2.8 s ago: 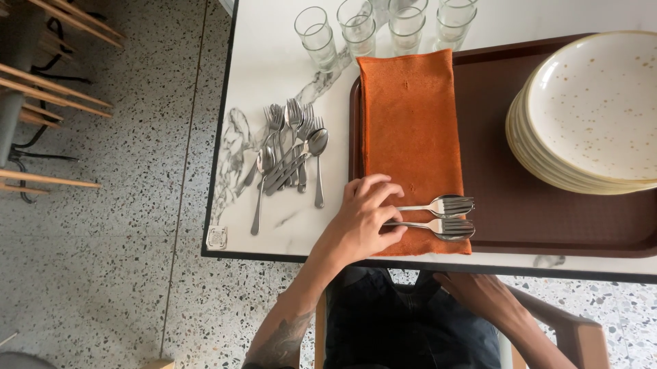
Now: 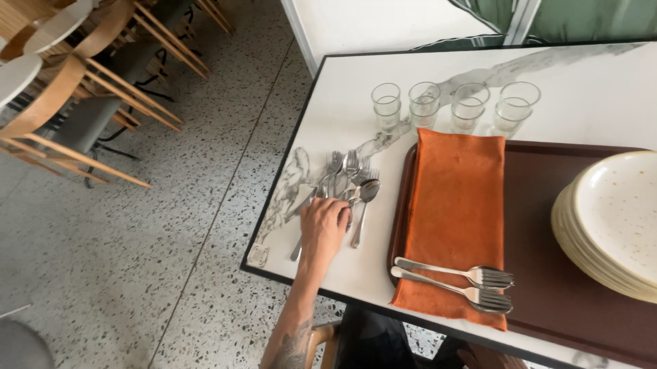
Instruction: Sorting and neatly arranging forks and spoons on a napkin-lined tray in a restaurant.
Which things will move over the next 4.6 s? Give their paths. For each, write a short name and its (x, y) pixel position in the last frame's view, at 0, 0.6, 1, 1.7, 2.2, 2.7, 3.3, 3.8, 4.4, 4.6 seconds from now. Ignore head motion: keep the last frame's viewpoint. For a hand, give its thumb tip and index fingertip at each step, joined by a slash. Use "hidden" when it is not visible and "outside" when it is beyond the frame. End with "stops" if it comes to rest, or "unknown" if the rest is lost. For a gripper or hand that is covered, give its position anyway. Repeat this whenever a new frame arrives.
steel spoon: hidden (355, 193) (388, 194) (456, 249) stops
steel fork: hidden hidden hidden hidden hidden hidden hidden (336, 188) (450, 245) (453, 250)
left hand: (346, 210)/(345, 207) (345, 210)/(346, 208) (382, 214)/(383, 207) (442, 248)/(449, 244) (430, 244)/(434, 233) (336, 202)/(335, 193) (339, 192)/(337, 190) (343, 183)/(342, 179) (442, 244)/(441, 242) (439, 244)/(440, 250)

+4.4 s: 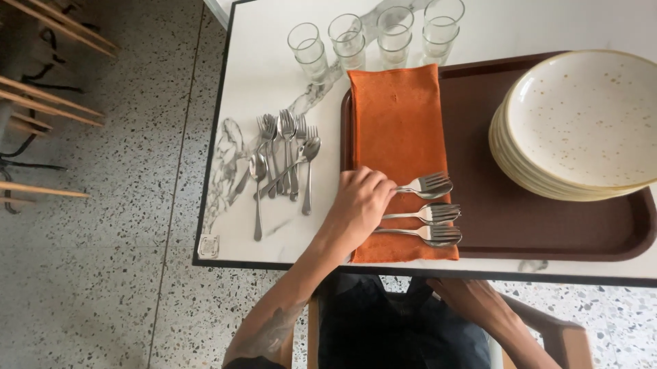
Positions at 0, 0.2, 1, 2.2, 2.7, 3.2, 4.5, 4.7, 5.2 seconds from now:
steel spoon: (291, 167) (291, 167) (291, 167) (291, 167) (291, 167) (291, 167) (288, 157) (290, 152) (399, 170)
steel fork: (309, 174) (309, 174) (309, 174) (309, 174) (314, 170) (301, 172) (290, 156) (292, 151) (400, 169)
left hand: (393, 191)/(392, 188) (390, 191)/(392, 197) (397, 195)/(399, 189) (289, 168)/(287, 167) (321, 176)/(309, 177) (303, 181)/(295, 178) (279, 168)/(280, 169) (282, 165)/(283, 163) (385, 176)/(384, 174)
right hand: (434, 279)/(439, 274) (435, 278)/(438, 272) (435, 277)/(437, 271) (427, 288)/(430, 275) (429, 288)/(431, 274) (432, 286)/(435, 274) (430, 286)/(430, 259) (432, 286)/(434, 273) (436, 280)/(439, 270)

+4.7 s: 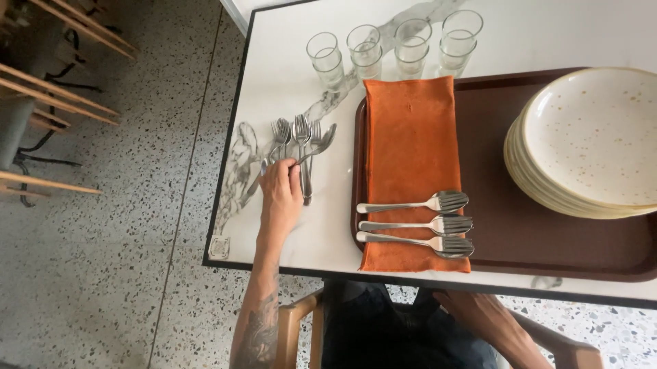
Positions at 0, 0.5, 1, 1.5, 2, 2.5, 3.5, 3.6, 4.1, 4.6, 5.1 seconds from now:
steel spoon: (305, 158) (412, 179) (419, 181) stops
steel fork: (306, 157) (412, 179) (419, 181) stops
steel spoon: (272, 196) (272, 196) (272, 196) (272, 196) (272, 196) (272, 196) (272, 196) (272, 196) (272, 196) (274, 182) (274, 152)
left hand: (295, 170)/(297, 169) (398, 185)/(396, 183) (406, 183)/(405, 181) (409, 188)/(406, 182) (406, 190)/(403, 185) (411, 211)/(407, 206) (408, 190)/(404, 178) (395, 185)/(389, 169) (276, 194)/(265, 189) (274, 185)/(271, 188) (270, 151)/(272, 156)
right hand: (440, 297)/(443, 285) (445, 292)/(448, 282) (444, 293)/(448, 279) (445, 292)/(453, 290) (441, 295)/(446, 279) (441, 292)/(446, 282) (442, 297)/(442, 279) (440, 294)/(442, 266) (431, 297)/(433, 277) (441, 300)/(446, 290) (442, 295)/(443, 272)

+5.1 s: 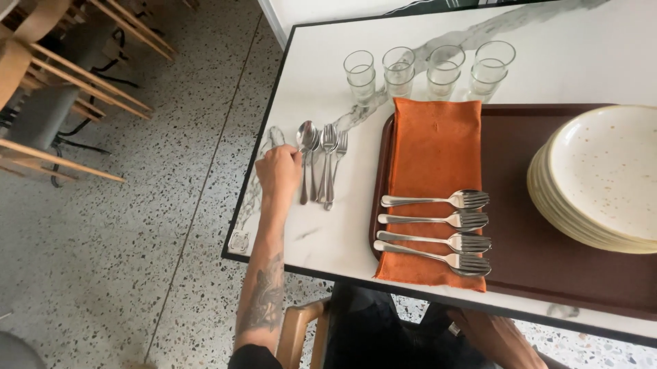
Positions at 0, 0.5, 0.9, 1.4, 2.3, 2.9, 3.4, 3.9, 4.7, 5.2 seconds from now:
steel spoon: (301, 156) (307, 160) (318, 158) (435, 179) stops
steel fork: (304, 169) (304, 169) (316, 158) (434, 180) stops
nested steel fork and spoon: (328, 162) (328, 162) (328, 162) (328, 162) (328, 162) (328, 162) (326, 156) (330, 153) (441, 163) (441, 165)
left hand: (298, 154)/(298, 159) (298, 158)/(298, 159) (324, 160)/(322, 153) (437, 179)/(433, 179) (440, 183)/(439, 180) (340, 162)/(327, 159) (330, 159)/(328, 165) (330, 158)/(330, 164) (441, 164)/(437, 162) (441, 167)/(437, 164)

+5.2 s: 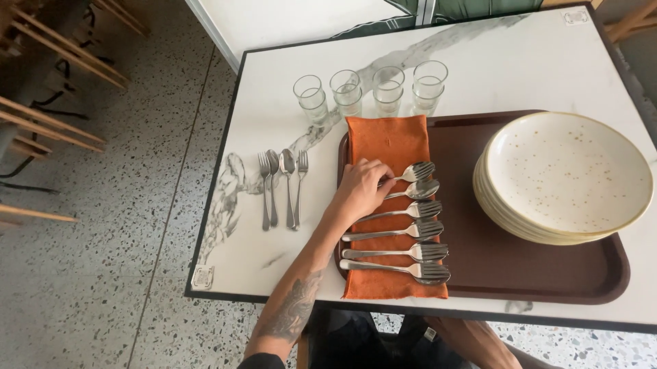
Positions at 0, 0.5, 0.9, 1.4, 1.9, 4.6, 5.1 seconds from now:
left hand: (394, 182)/(389, 179) (394, 200)/(388, 196) (389, 192)/(385, 189) (382, 193)/(386, 190) (392, 203)/(387, 199) (382, 185)/(380, 181) (386, 191)/(386, 180)
right hand: (424, 310)/(423, 292) (424, 309)/(421, 281) (420, 310)/(416, 281) (422, 312)/(420, 290) (427, 316)/(431, 306) unknown

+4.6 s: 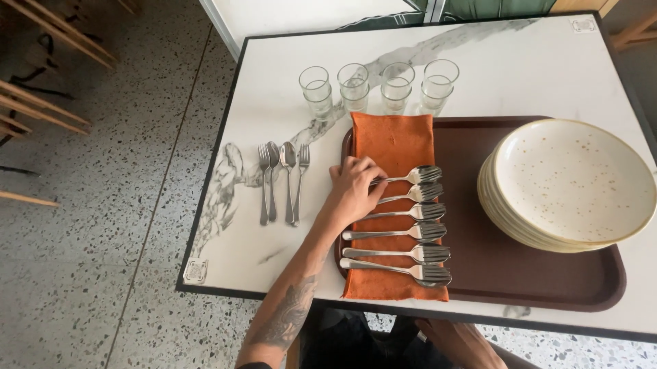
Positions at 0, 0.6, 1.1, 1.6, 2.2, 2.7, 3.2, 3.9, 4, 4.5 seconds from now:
steel fork: (300, 181) (300, 181) (300, 181) (300, 181) (300, 181) (300, 181) (300, 181) (297, 180) (300, 182) (282, 176)
left hand: (384, 184)/(382, 180) (388, 191)/(387, 180) (378, 182)/(383, 178) (391, 187)/(391, 178) (399, 283)/(393, 281) unknown

